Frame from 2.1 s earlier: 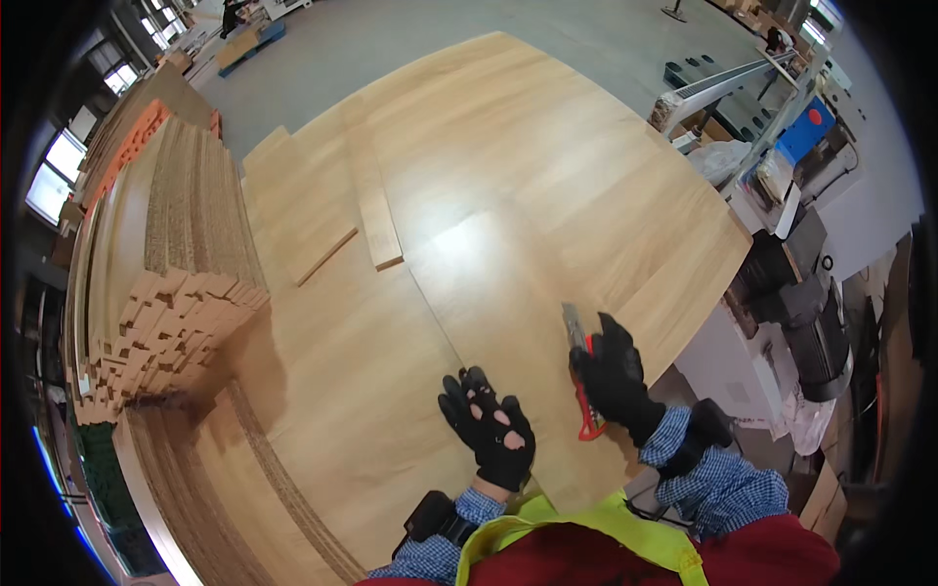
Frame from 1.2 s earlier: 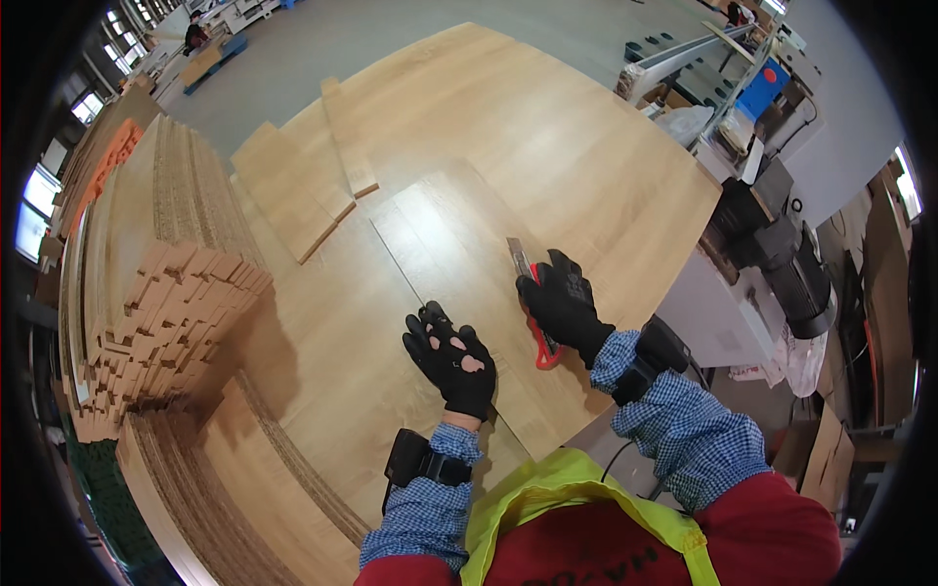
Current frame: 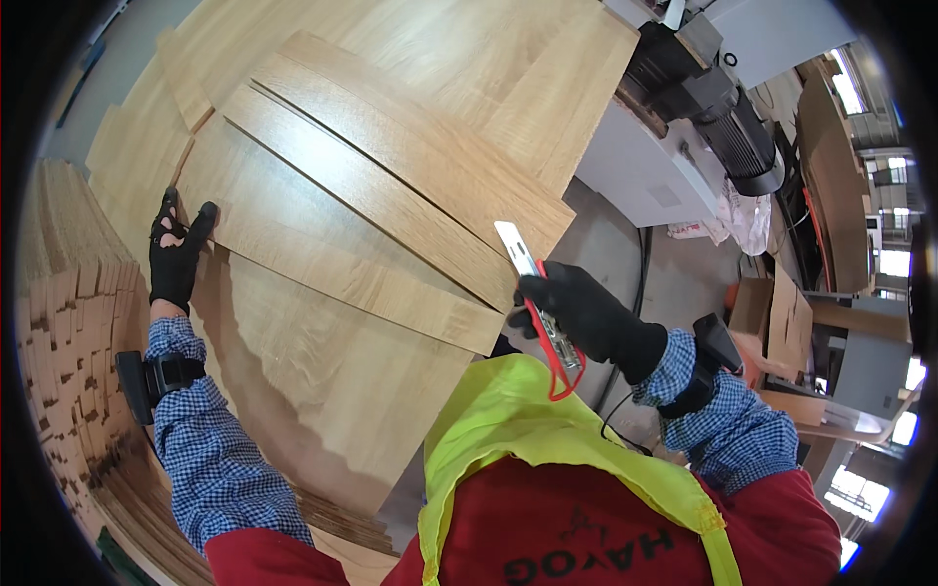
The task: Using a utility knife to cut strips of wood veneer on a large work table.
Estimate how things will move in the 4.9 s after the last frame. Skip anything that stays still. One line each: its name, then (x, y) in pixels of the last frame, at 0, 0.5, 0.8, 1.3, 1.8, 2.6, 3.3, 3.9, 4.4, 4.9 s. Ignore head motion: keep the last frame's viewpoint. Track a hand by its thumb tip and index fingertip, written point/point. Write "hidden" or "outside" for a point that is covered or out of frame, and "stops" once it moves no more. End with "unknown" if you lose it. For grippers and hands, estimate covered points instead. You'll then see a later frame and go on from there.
red utility knife: (544, 319) hidden hidden hidden (544, 320) (558, 295) hidden hidden (545, 255) hidden
wood veneer strip: (337, 271) (350, 234) stops
wood veneer strip: (359, 201) (359, 201) (359, 201) (359, 201) (359, 201) (354, 243) (351, 229) stops
wood veneer strip: (393, 168) (393, 168) (393, 168) (393, 168) (393, 168) (393, 168) (393, 168) (393, 168) (366, 205) (384, 190)
left hand: (210, 210)/(174, 190) (614, 338)/(608, 292) (605, 326)/(592, 292) (603, 325)/(594, 292) (446, 238)/(417, 190) (241, 151)/(211, 116) (597, 284)/(614, 251) (582, 261)/(568, 221) (278, 107)/(233, 81) (566, 213)/(571, 174)
right hand: (526, 272)/(523, 298) (550, 357)/(541, 342) (553, 352)/(543, 337) (548, 358)/(538, 343) (552, 343)/(545, 332) (567, 310)/(570, 294) (571, 310)/(564, 312) (559, 326)/(553, 305) (537, 263)/(543, 274) (579, 285)/(576, 269)

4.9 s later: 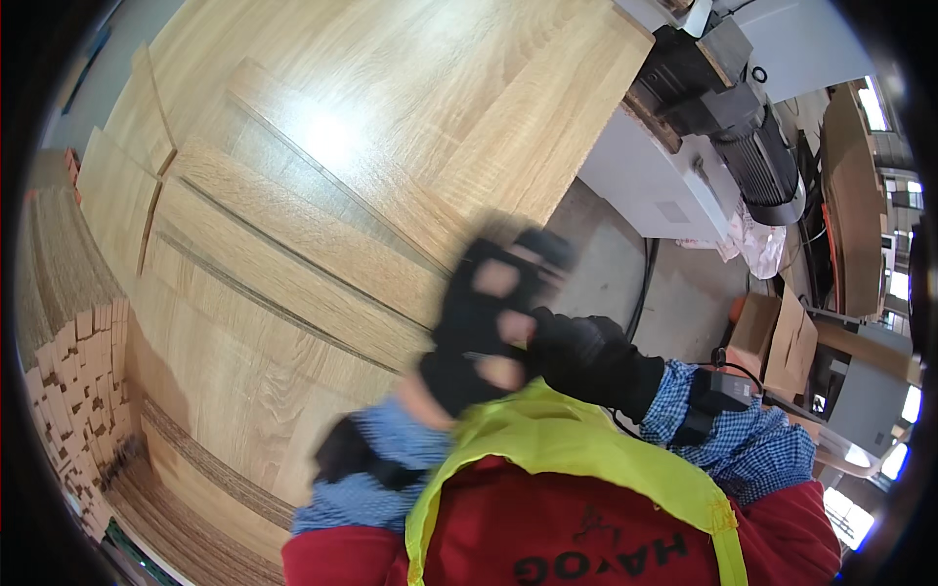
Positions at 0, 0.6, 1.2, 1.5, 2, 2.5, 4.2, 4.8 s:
red utility knife: hidden hidden hidden hidden (489, 244) (507, 384) (332, 536) (301, 512)
wood veneer strip: (271, 331) (271, 331) (271, 331) (271, 331) (271, 349) (333, 422) (253, 548) hidden
wood veneer strip: (290, 278) (290, 278) (290, 278) (290, 278) (290, 278) (363, 379) (258, 520) hidden
wood veneer strip: (315, 234) (315, 234) (315, 234) (315, 234) (315, 234) (397, 430) (261, 569) hidden
wood veneer strip: (359, 173) (359, 173) (359, 173) (359, 173) (372, 179) (423, 312) (259, 488) hidden
left hand: (521, 292)/(531, 249) (594, 342)/(599, 302) (589, 332)/(597, 305) (591, 339)/(603, 305) (365, 386)/(314, 379) (451, 456)/(410, 453) (347, 562)/(338, 561) (318, 482)/(303, 477)
right hand: (545, 344)/(544, 328) (538, 360)/(534, 343) (536, 368)/(528, 338) (540, 358)/(532, 327) (458, 231)/(466, 201) (494, 384)/(496, 362) (307, 534)/(301, 511) (282, 512)/(293, 493)

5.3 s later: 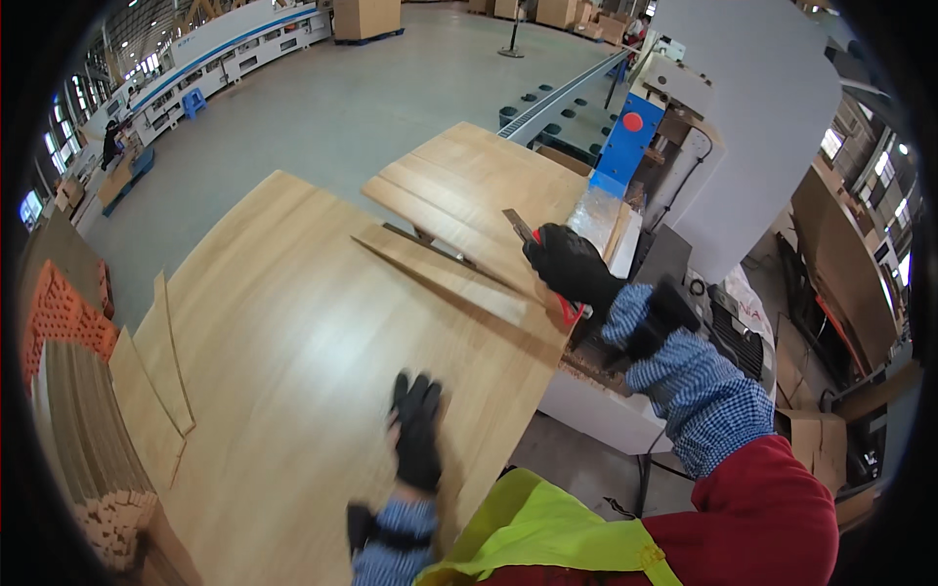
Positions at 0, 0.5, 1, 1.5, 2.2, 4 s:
red utility knife: (542, 261) (473, 321) (596, 205) (498, 299) (402, 421) hidden
wood veneer strip: (447, 278) (403, 305) (400, 316) (388, 312) (326, 439) (288, 576)
wood veneer strip: (462, 242) (429, 286) (418, 300) (411, 298) (342, 429) (300, 545)
wood veneer strip with dark spot: (476, 212) (468, 241) (506, 168) (430, 253) (343, 424) (312, 527)
wood veneer strip: (494, 190) (486, 226) (516, 156) (447, 241) (363, 395) (341, 483)
left hand: (423, 413)/(425, 391) (406, 378)/(377, 359) (447, 293)/(433, 276) (397, 355)/(384, 338) (349, 464)/(317, 445) outside
right hand: (527, 255)/(536, 257) (472, 331)/(483, 321) (566, 186)/(567, 186) (487, 277)/(487, 268) (380, 401)/(400, 401) outside

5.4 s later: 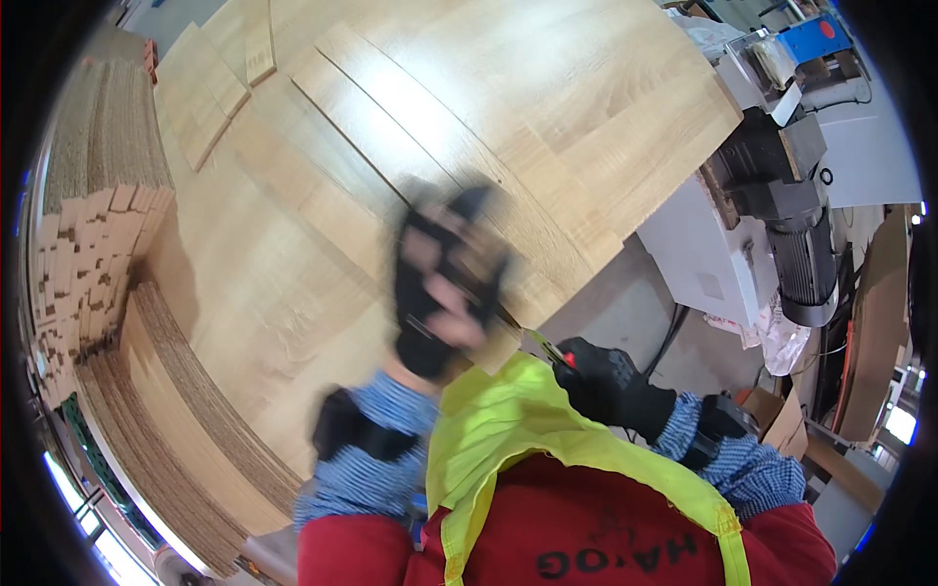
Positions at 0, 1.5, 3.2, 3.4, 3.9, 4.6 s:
left hand: (495, 259)/(474, 208) (672, 343)/(678, 293) (689, 316)/(701, 275) (680, 309)/(684, 268) (674, 308)/(680, 274) (667, 322)/(675, 287)
right hand: (560, 373)/(559, 353) (646, 335)/(641, 308) (640, 316)/(624, 304) (623, 317)/(612, 298) (637, 328)/(630, 314) (610, 335)/(607, 303)

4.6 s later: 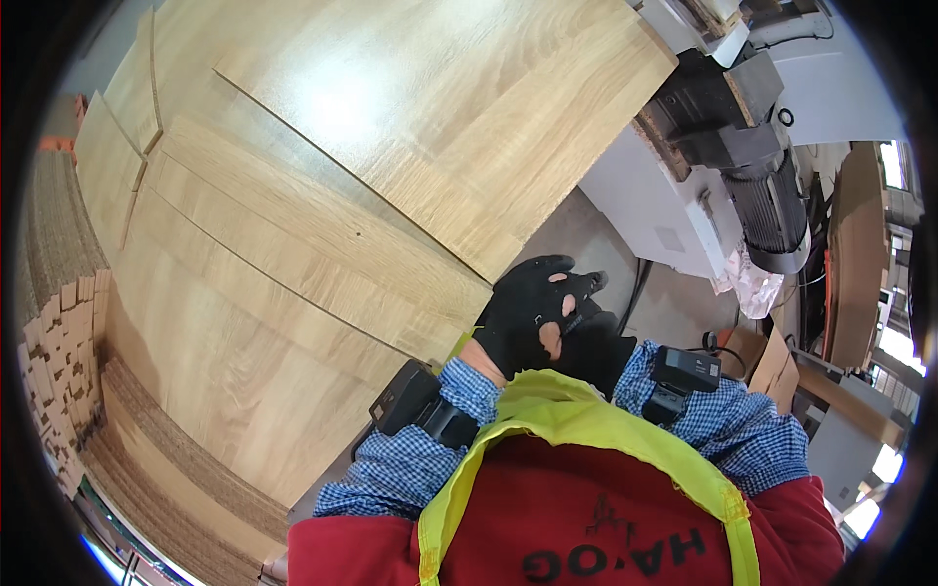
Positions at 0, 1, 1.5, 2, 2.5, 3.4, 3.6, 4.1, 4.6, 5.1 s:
red utility knife: hidden (455, 304) (520, 379) (340, 539) (261, 516) (672, 123) (713, 15) outside (459, 59) (712, 8)
wood veneer strip: (267, 305) (279, 324) (335, 390) (227, 565) (196, 571) hidden hidden hidden hidden hidden
wood veneer strip: (296, 267) (320, 307) (360, 373) (232, 557) (198, 566) hidden hidden hidden hidden hidden
wood veneer strip with dark spot: (325, 220) (349, 302) (387, 365) (238, 561) (198, 562) hidden hidden hidden hidden hidden
wood veneer strip: (375, 161) (396, 232) (429, 284) (244, 484) (200, 482) hidden hidden hidden hidden hidden
wood veneer strip: hidden outside outside outside outside outside outside outside (315, 67) outside
wood veneer strip: hidden hidden hidden hidden hidden outside outside outside (352, 36) outside
wood veneer strip: hidden hidden hidden hidden hidden hidden outside outside (389, 16) outside
left hand: (597, 320)/(603, 280) (360, 386)/(320, 373) (422, 417)/(408, 404) (289, 548)/(277, 535) outside/(235, 584) (298, 372)/(296, 329) (504, 37)/(514, 30) outside (407, 110)/(343, 81) outside
right hand: (537, 336)/(531, 302) (446, 324)/(460, 300) (497, 365)/(487, 361) (301, 531)/(300, 518) (245, 518)/(239, 497) (653, 92)/(649, 100) outside outside (455, 57)/(476, 47) outside

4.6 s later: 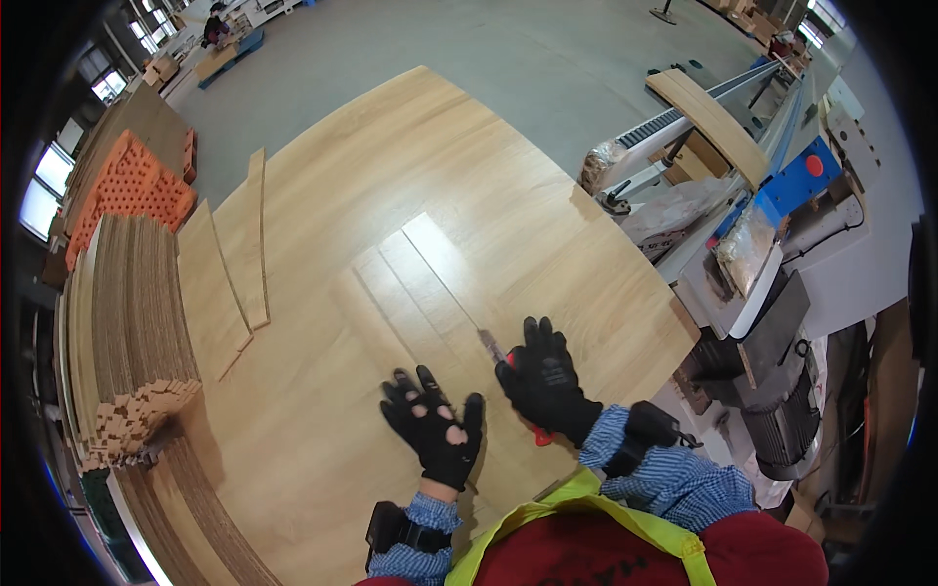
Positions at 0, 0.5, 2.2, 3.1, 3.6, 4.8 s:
red utility knife: (507, 360) (733, 283) (432, 485) outside (482, 560) hidden
wood veneer strip: (399, 344) (500, 291) (351, 467) (359, 473) (362, 456) (346, 528)
wood veneer strip: (428, 334) (529, 279) (370, 476) (373, 486) stops
wood veneer strip: (457, 322) (556, 269) (392, 473) (398, 465) stops
wood veneer strip: (488, 308) (581, 259) (404, 475) (412, 469) stops
left hand: (462, 397)/(418, 368) (505, 319)/(491, 280) (371, 492)/(343, 472) (284, 385)/(275, 347) (263, 382)/(248, 348) outside/(509, 580)
right hand: (503, 365)/(524, 343) (717, 250)/(720, 258) (415, 463)/(439, 445) (441, 579)/(440, 573) (469, 569)/(482, 566) outside/(471, 582)

